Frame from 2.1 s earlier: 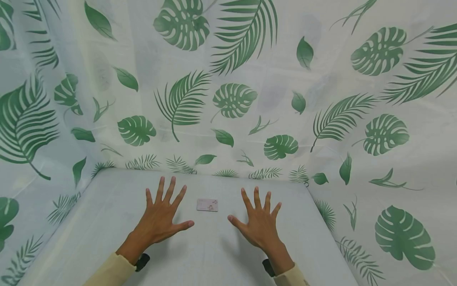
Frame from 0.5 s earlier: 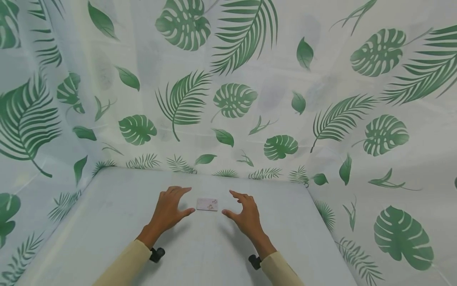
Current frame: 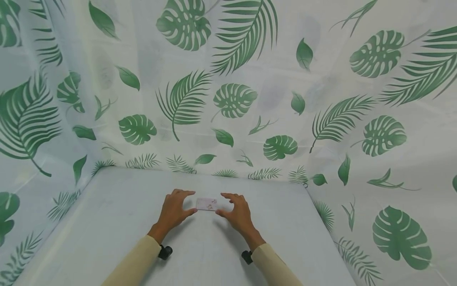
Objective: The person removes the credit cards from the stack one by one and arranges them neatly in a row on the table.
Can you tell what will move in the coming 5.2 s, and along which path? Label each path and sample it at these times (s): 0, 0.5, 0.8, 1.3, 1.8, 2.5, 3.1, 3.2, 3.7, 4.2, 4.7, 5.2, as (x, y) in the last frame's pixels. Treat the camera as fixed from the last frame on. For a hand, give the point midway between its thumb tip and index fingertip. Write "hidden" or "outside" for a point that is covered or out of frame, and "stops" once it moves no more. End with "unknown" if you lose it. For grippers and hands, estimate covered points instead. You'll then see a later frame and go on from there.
pale pink card: (206, 204) (206, 204) (206, 204) (207, 204) (207, 203) (206, 201) (204, 202) (204, 202) (203, 202) (200, 204) (197, 205) (193, 206)
left hand: (204, 200) (206, 201) (207, 202) (209, 202) (209, 201) (208, 201) (207, 202) (207, 202) (205, 203) (203, 203) (199, 205) (195, 206)
right hand: (226, 201) (224, 202) (221, 203) (220, 203) (220, 203) (219, 201) (218, 202) (218, 202) (217, 203) (215, 203) (212, 205) (208, 206)

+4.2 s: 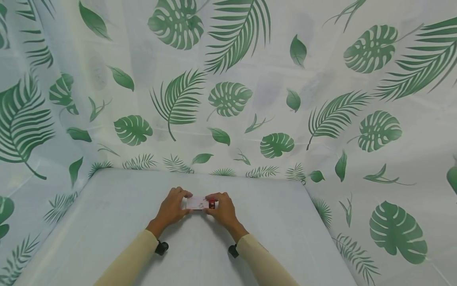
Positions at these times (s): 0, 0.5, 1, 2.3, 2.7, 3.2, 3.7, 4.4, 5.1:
pale pink card: (197, 203) (194, 204) (190, 206) (177, 211) (174, 213) (168, 214) (164, 216) (159, 217) (154, 220)
left hand: (200, 203) (197, 204) (192, 206) (179, 211) (175, 212) (170, 214) (166, 215) (160, 218) (156, 220)
right hand: (213, 203) (210, 204) (206, 206) (193, 210) (189, 212) (184, 213) (180, 214) (174, 216) (171, 220)

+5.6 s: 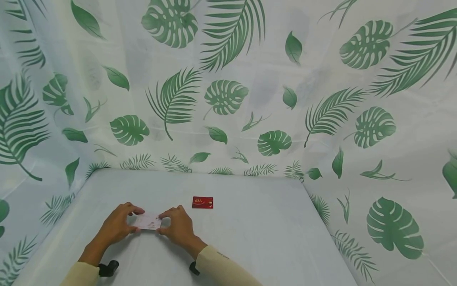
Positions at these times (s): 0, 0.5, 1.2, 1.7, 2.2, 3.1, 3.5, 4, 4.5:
left hand: (151, 221) (148, 223) (147, 227) (146, 228) (146, 229) (150, 221) (156, 217) (165, 212) (174, 209)
right hand: (166, 222) (163, 224) (161, 227) (160, 228) (160, 229) (164, 222) (172, 219) (182, 214) (190, 212)

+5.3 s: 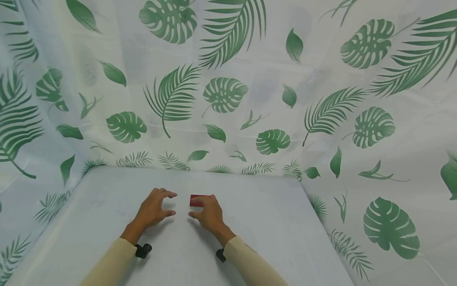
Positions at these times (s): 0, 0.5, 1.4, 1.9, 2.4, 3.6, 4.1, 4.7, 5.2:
left hand: (184, 203) (190, 203) (195, 200) (197, 199) stops
right hand: (199, 206) (205, 204) (211, 202) (214, 202) (215, 201) (213, 199) stops

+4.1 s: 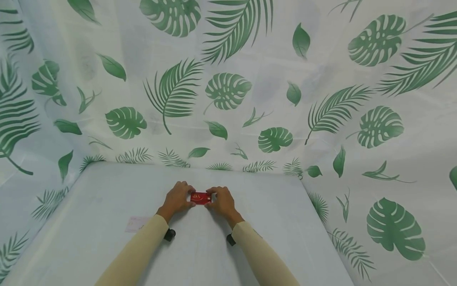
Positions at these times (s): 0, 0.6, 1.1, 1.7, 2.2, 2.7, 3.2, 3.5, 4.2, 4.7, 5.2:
red VIP card: (201, 198) (199, 196) (198, 197) (197, 198) (194, 200) (190, 204) (186, 207) (184, 208) (179, 212) (177, 213) (174, 216)
left hand: (203, 198) (201, 197) (201, 197) (199, 198) (197, 201) (193, 204) (189, 207) (186, 208) (182, 212) (179, 213) (177, 216)
right hand: (214, 197) (212, 196) (211, 197) (210, 198) (207, 200) (204, 204) (200, 206) (198, 207) (193, 212) (190, 213) (188, 216)

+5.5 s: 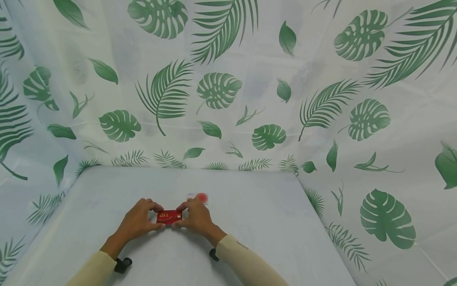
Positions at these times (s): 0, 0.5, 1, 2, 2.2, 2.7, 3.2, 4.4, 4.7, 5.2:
left hand: (172, 218) (171, 219) (170, 221) (169, 222) (169, 222) (169, 222) (169, 221) (172, 210) (172, 208) (176, 205)
right hand: (183, 217) (183, 219) (183, 221) (183, 222) (183, 222) (183, 222) (184, 220) (197, 211) (199, 209) (202, 208)

